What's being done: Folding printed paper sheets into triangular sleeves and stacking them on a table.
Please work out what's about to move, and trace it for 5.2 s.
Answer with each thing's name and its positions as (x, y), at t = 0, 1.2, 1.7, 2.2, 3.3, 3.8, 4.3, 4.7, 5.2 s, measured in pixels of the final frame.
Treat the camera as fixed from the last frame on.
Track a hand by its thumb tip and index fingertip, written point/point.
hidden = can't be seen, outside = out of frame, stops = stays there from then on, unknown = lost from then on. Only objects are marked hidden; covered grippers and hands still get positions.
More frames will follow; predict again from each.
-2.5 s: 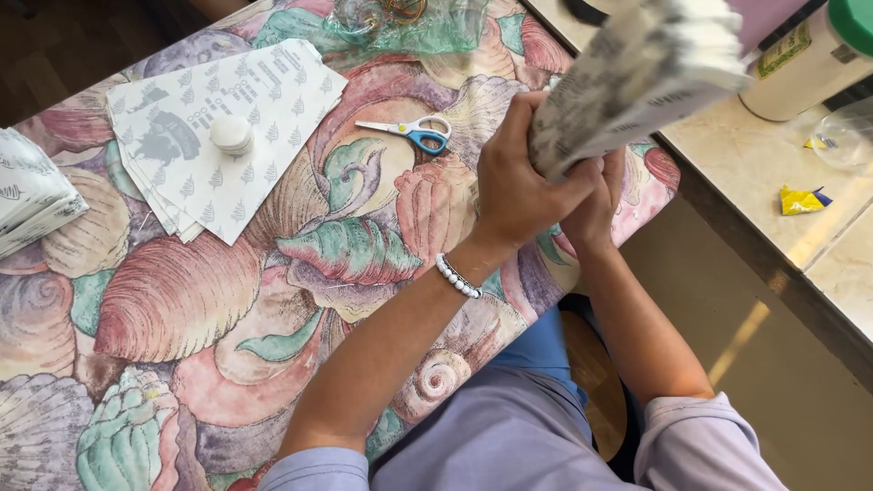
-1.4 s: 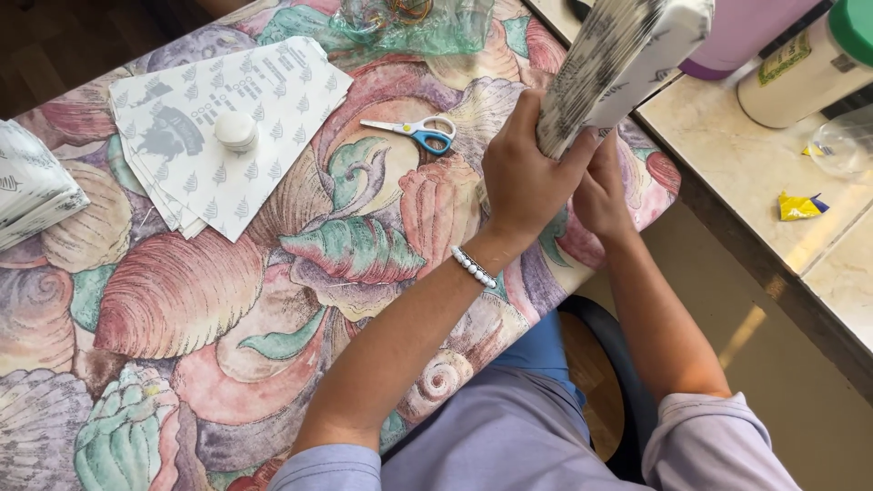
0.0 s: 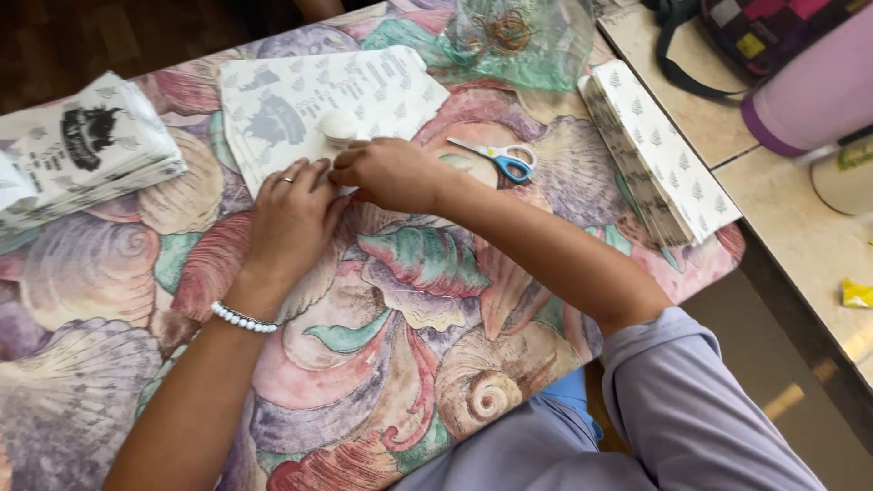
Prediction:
bunch of printed paper sheets: (321, 120) (327, 128) (327, 133) (330, 126) (318, 197) (185, 277) (254, 239) (301, 218) (296, 221)
small white jar: (338, 128) (338, 128) hidden hidden (326, 120) (259, 143) hidden hidden hidden
left hand: (348, 202)/(336, 188) (305, 190)/(299, 185) (327, 189)/(273, 155) (302, 190)/(299, 190) (229, 161)/(224, 147) (61, 276)/(56, 254) (115, 286)/(113, 250) (222, 264)/(195, 237) (200, 267)/(189, 245)
right hand: (355, 198)/(333, 182) (323, 196)/(312, 166) (329, 146)/(330, 144) (325, 151)/(326, 143) (334, 134)/(326, 132) (298, 148)/(283, 109) (353, 200)/(359, 152) (417, 184)/(414, 138) (425, 213)/(432, 108)

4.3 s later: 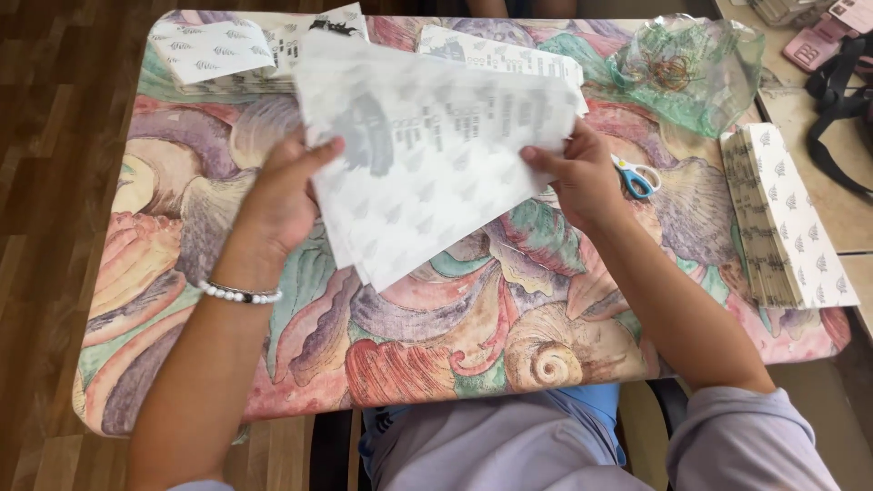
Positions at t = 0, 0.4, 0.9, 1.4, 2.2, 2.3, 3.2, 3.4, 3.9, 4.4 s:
bunch of printed paper sheets: (430, 153) (470, 152) (469, 151) (471, 161) (469, 173) (468, 169) (466, 164) (467, 167) (454, 163) (467, 163)
left hand: (344, 138)/(342, 118) (415, 154)/(401, 129) (407, 145)/(400, 131) (410, 153)/(406, 148) (392, 156)/(388, 154) (395, 155)/(397, 157) (384, 163)/(381, 170) (386, 162)/(382, 178) (371, 151)/(373, 153) (378, 161)/(380, 157)
right hand: (516, 151)/(534, 116) (567, 160)/(579, 122) (571, 181)/(601, 104) (542, 181)/(560, 146) (536, 181)/(551, 162) (537, 174)/(550, 161) (538, 187)/(547, 169) (530, 187)/(536, 174) (530, 194)/(535, 172) (535, 187)/(543, 171)

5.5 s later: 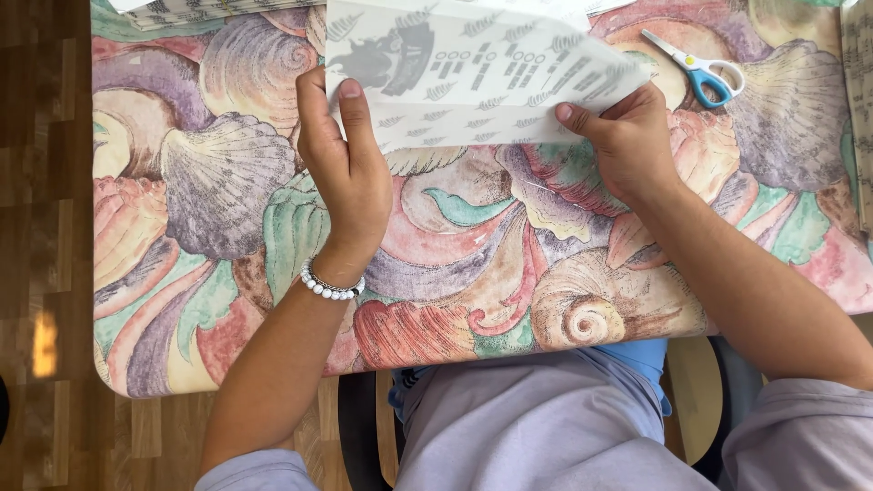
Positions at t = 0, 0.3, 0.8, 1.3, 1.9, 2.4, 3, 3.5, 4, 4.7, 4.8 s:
bunch of printed paper sheets: (471, 79) (472, 78) (455, 88) (447, 103) (520, 237) (517, 236) (518, 232) (517, 234) (520, 237) (536, 238) (536, 238)
left hand: (346, 87)/(348, 88) (339, 89)/(348, 113) (341, 102)/(353, 104) (339, 116)/(361, 118) (450, 146)/(451, 137) (445, 149)/(441, 153) (441, 148)/(443, 154) (444, 154)/(439, 161) (403, 157)/(421, 148) (449, 192)/(473, 153) (451, 193)/(474, 152)
right hand: (556, 112)/(566, 74) (554, 113)/(559, 82) (528, 30)/(533, 19) (528, 24)/(524, 36) (519, 151)/(514, 145) (527, 150)/(521, 152) (525, 156)/(505, 153) (518, 154)/(488, 154) (523, 156)/(487, 158) (605, 158)/(587, 155) (607, 156)/(585, 147)

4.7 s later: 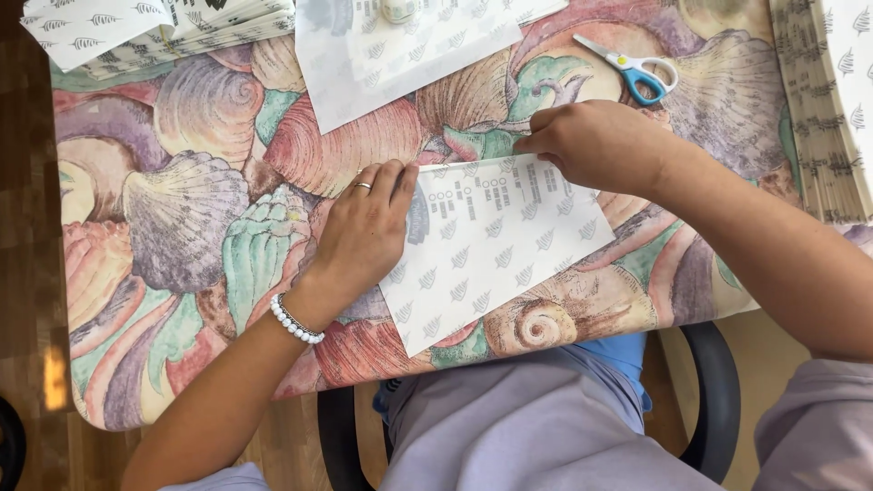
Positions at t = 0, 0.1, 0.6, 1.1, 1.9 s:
left hand: (395, 205)/(414, 165) (396, 207)/(415, 165) (398, 210)/(429, 168) (402, 203)/(438, 170) (402, 205)/(444, 164)
right hand: (544, 160)/(528, 157) (544, 158)/(524, 150) (547, 173)/(498, 167) (541, 170)/(485, 166) (593, 182)/(572, 168)

